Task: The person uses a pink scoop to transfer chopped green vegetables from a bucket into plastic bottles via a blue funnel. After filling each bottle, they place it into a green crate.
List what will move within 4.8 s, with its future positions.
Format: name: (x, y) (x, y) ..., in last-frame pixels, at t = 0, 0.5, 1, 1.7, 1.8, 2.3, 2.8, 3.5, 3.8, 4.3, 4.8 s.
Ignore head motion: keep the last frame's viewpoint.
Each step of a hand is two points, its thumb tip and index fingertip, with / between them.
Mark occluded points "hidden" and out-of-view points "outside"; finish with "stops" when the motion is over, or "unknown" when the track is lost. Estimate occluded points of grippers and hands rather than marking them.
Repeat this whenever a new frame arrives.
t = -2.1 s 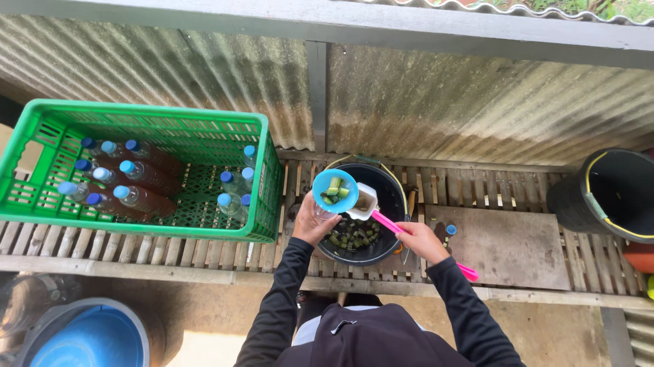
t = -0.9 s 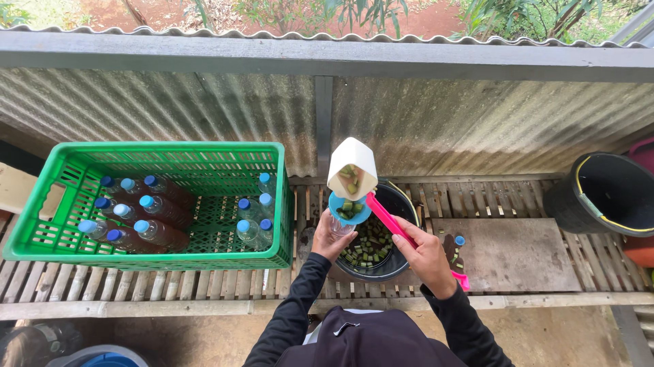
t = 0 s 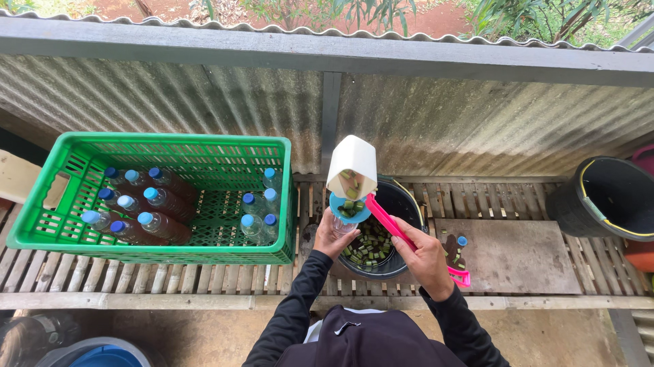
white scoop with pink handle: (373, 205) (373, 206) (371, 207) (371, 208) (371, 208) (371, 207) (371, 209) (376, 219) (397, 200) (385, 240) (439, 265)
right hand: (394, 238)/(393, 215) (393, 239)/(393, 217) (392, 239)/(391, 216) (391, 239)/(391, 217) (391, 239)/(392, 217) (392, 239)/(392, 216) (393, 238)/(393, 215) (403, 237)/(399, 221) (409, 231)/(413, 212) (396, 244)/(395, 244) (366, 227)/(362, 213)

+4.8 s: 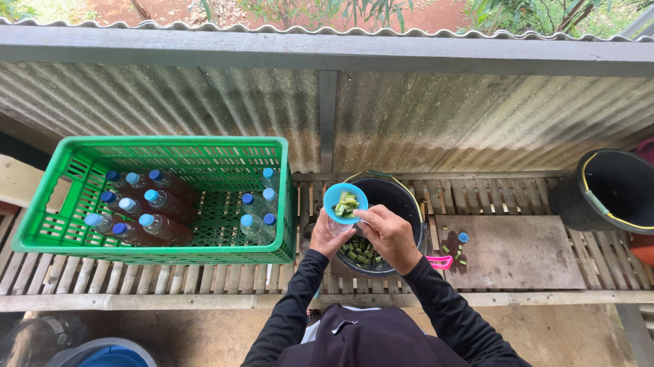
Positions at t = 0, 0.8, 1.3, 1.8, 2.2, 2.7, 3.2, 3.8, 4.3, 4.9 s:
white scoop with pink handle: (435, 262) (435, 262) (435, 262) (435, 262) (435, 262) (377, 240) (372, 252) (381, 253) (401, 226) (387, 200)
blue funnel: (345, 203) (378, 197) (369, 222) (369, 191) (347, 203) (345, 204) (349, 205) (347, 207) (347, 204) (353, 200)
right hand: (362, 224)/(358, 211) (397, 215)/(396, 211) (386, 226)/(383, 233) (389, 202)/(383, 207) (362, 221)/(361, 210) (382, 244)/(382, 238) (379, 256)/(380, 258) (391, 259)/(388, 253) (414, 250)/(408, 241) (401, 235)/(397, 218)

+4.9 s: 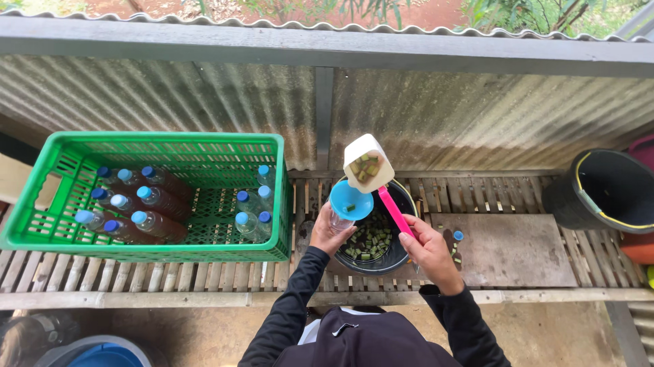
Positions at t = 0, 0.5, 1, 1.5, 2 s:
white scoop with pink handle: (387, 200) (377, 202) (372, 204) stops
right hand: (401, 236)/(396, 218) (389, 238)/(391, 218) (384, 240)/(387, 219) stops

